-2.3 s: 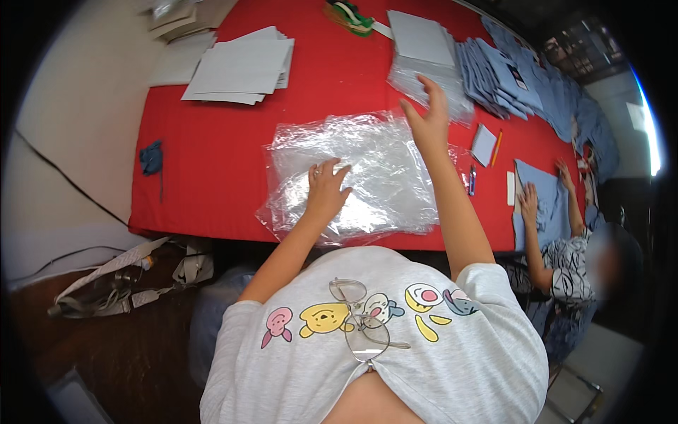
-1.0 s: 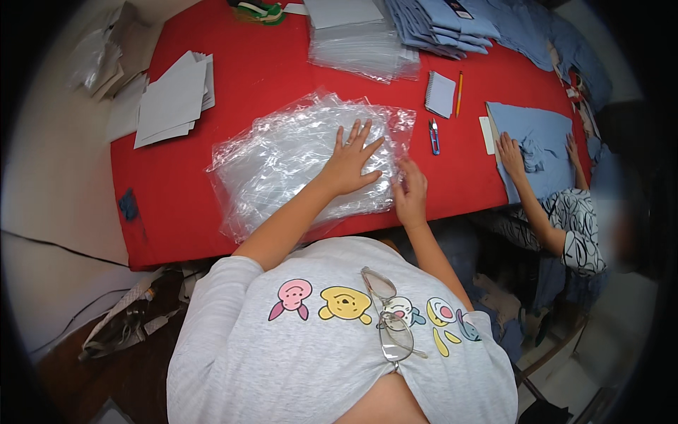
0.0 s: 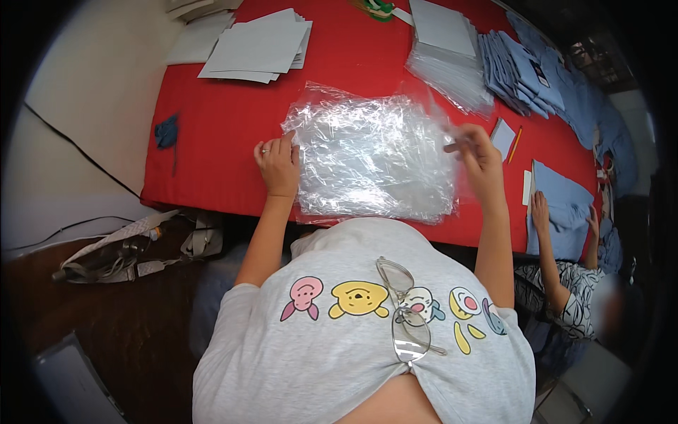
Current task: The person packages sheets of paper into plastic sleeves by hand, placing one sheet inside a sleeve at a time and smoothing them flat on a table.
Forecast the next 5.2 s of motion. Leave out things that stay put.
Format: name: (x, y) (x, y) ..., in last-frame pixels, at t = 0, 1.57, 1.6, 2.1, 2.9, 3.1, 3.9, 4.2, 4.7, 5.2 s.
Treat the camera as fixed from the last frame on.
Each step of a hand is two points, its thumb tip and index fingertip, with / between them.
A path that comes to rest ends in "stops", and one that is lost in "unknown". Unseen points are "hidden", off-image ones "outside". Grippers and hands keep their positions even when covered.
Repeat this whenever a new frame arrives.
stack of clear plastic sleeves: (373, 157) (371, 164) (369, 172) (369, 169) (368, 166) stops
white paper sheet: (442, 26) (442, 26) (442, 26) (442, 26) (442, 26) (442, 26) (442, 26) (441, 24) (378, 70) (373, 166)
clear plastic sleeve: (442, 33) (442, 33) (442, 33) (442, 33) (442, 33) (442, 33) (442, 33) (443, 29) (393, 82) (384, 168)
left hand: (301, 147)/(293, 134) (345, 113)/(338, 105) (344, 121)/(336, 113) (278, 161)/(278, 156) (314, 168)/(292, 151) (340, 124)/(323, 100) (421, 176)/(428, 141) (420, 180)/(426, 140) (317, 128)/(336, 119) (339, 162)/(324, 134)
right hand: (463, 144)/(458, 137) (377, 108)/(383, 106) (377, 115)/(383, 113) (471, 173)/(463, 168) (433, 171)/(455, 140) (427, 143)/(460, 114) (447, 68)/(443, 59) (459, 47)/(460, 46) (483, 149)/(469, 142) (432, 189)/(439, 178)

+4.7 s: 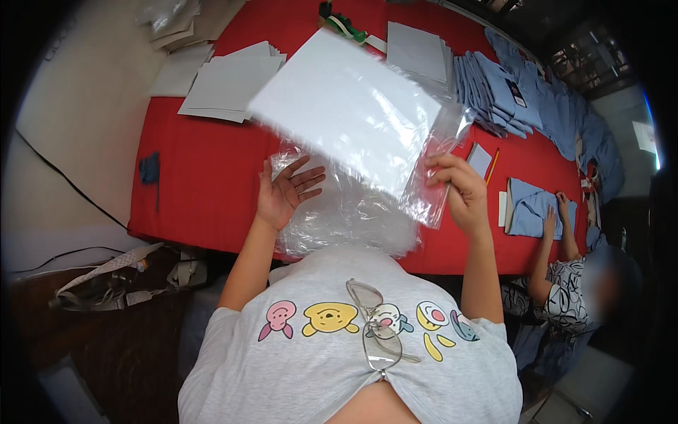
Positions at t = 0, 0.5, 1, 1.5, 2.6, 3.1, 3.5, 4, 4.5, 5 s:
white paper sheet: (344, 111) (345, 203) (346, 201) (346, 201) (346, 201) (346, 201) (346, 201) (346, 201) (438, 130) (231, 99)
clear plastic sleeve: (360, 122) (356, 203) (356, 200) (368, 195) (365, 199) (352, 201) stops
left hand: (287, 170)/(307, 158) (312, 200)/(296, 172) unknown
right hand: (450, 184)/(435, 179) (404, 222)/(410, 210) (398, 218)/(404, 215) (413, 220)/(415, 218) (446, 179)/(443, 180) (422, 186)/(414, 179) (406, 187)/(399, 180) (391, 199)/(396, 199) (512, 146)/(513, 133) (323, 88)/(326, 79)

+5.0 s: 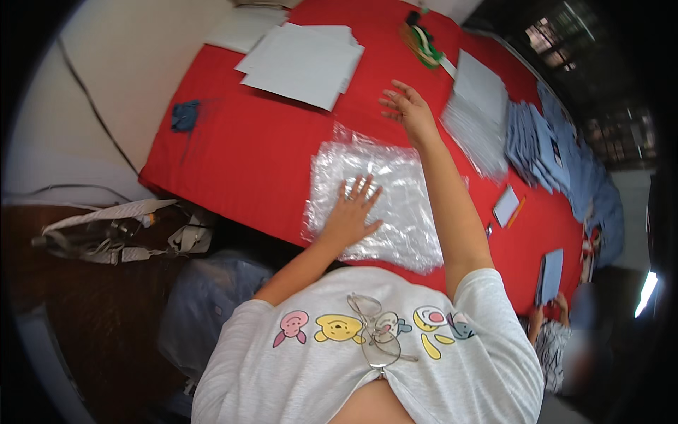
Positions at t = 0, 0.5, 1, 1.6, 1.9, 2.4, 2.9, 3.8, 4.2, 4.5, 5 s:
white paper sheet: (480, 85) (480, 85) (480, 85) (480, 85) (480, 85) (480, 85) (480, 85) (480, 85) (486, 91) (496, 111) (379, 194)
clear plastic sleeve: (478, 92) (478, 92) (478, 92) (478, 92) (478, 92) (478, 92) (478, 92) (478, 92) (488, 97) (514, 116) (394, 199)
left hand: (381, 222)/(380, 187) (421, 233)/(435, 202) (279, 270)/(282, 263) (241, 380)/(243, 378) (243, 389)/(245, 387) (248, 369)/(251, 368) (249, 358)/(252, 356) (260, 354)/(263, 353) (264, 331)/(267, 331) (317, 216)/(336, 221) (341, 212)/(333, 199)
right hand: (397, 93)/(398, 84) (465, 240)/(476, 223) (409, 218)/(424, 190) (430, 209)/(433, 184) (430, 214)/(429, 193) (451, 222)/(452, 204) (466, 229)/(468, 213) (478, 121)/(482, 110) (509, 114)/(505, 109) (552, 137)/(545, 134) (457, 221)/(466, 206)

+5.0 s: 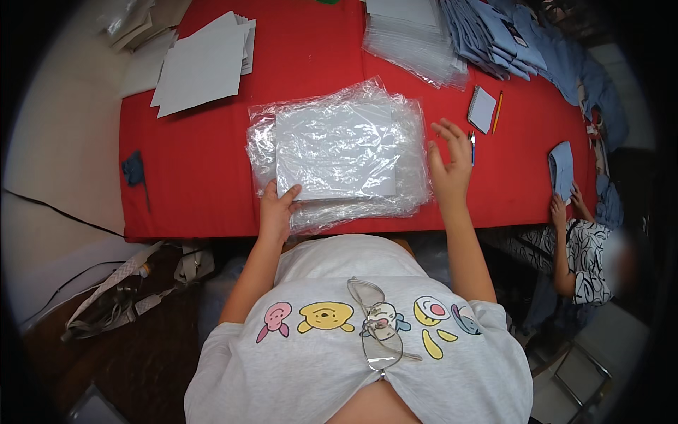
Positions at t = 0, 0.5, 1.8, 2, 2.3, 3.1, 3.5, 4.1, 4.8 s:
white paper sheet: (336, 151) (348, 165) stops
clear plastic sleeve: (350, 151) (355, 166) (373, 170) (362, 176) (367, 168) (367, 168) (365, 166) (365, 166) (365, 161)
left hand: (299, 185)/(291, 175) (344, 183)/(339, 147) (343, 181)/(341, 145) (345, 181)/(343, 146) (348, 180)/(347, 145) unknown
right hand: (424, 150)/(428, 129) (397, 166)/(409, 145) (450, 170)/(456, 171) (427, 154)/(438, 153) (480, 144)/(476, 145) (444, 142)/(442, 136) (416, 163)/(423, 164) (424, 156)/(415, 150) (521, 241)/(521, 235)

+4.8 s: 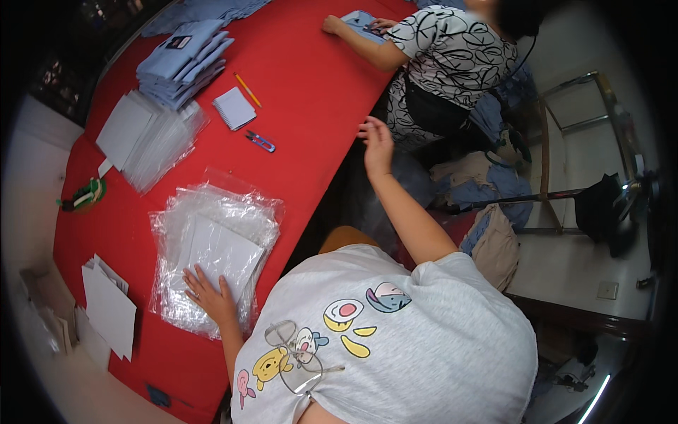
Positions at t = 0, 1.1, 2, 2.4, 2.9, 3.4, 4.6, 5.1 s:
white paper sheet: (220, 260) (220, 260) (220, 260) (220, 260) (220, 260) (128, 197) (109, 319) (109, 319)
clear plastic sleeve: (224, 245) (224, 245) (224, 245) (217, 250) (219, 249) (211, 264) stops
left hand: (220, 276)/(194, 265) (220, 277)/(192, 266) (227, 267)/(197, 259) (227, 267)/(198, 260) (228, 266)/(198, 259) (226, 262)/(196, 259) (224, 225)/(196, 211) (228, 289)/(199, 289)
right hand: (371, 125)/(368, 120) (440, 119)/(434, 130) (228, 208)/(229, 211) (214, 196)/(218, 186) (230, 221)/(239, 214) (169, 116)/(164, 116) (232, 231)/(216, 226) (202, 231)/(185, 206)

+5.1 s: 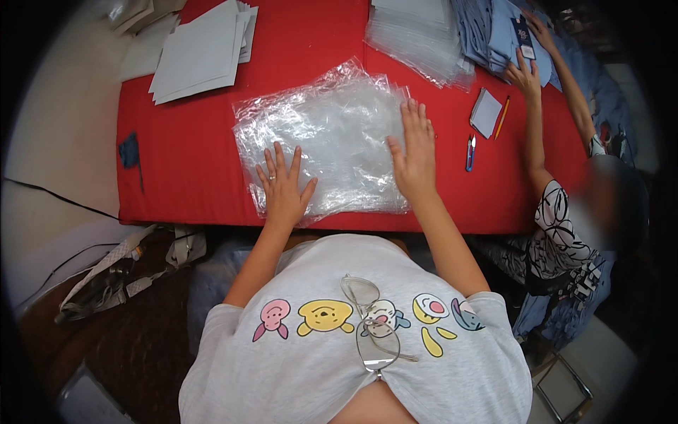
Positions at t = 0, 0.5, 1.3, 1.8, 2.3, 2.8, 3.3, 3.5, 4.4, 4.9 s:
clear sleeve with white sheet inside: (411, 6) (411, 6) (404, 14) (343, 86) (336, 152) (331, 162) (339, 149) stops
left hand: (315, 180)/(298, 148) (312, 193)/(303, 157) (312, 195)/(304, 159) (271, 169)/(244, 143) (326, 174)/(321, 139) unknown
right hand: (383, 142)/(399, 110) (384, 61)/(398, 47) (383, 31)/(390, 34) (403, 137)/(376, 118) (386, 158)/(406, 136) (406, 142)/(409, 148) (381, 173)/(391, 156) (389, 182)/(392, 171) (427, 171)/(435, 166) (354, 168)/(370, 136)

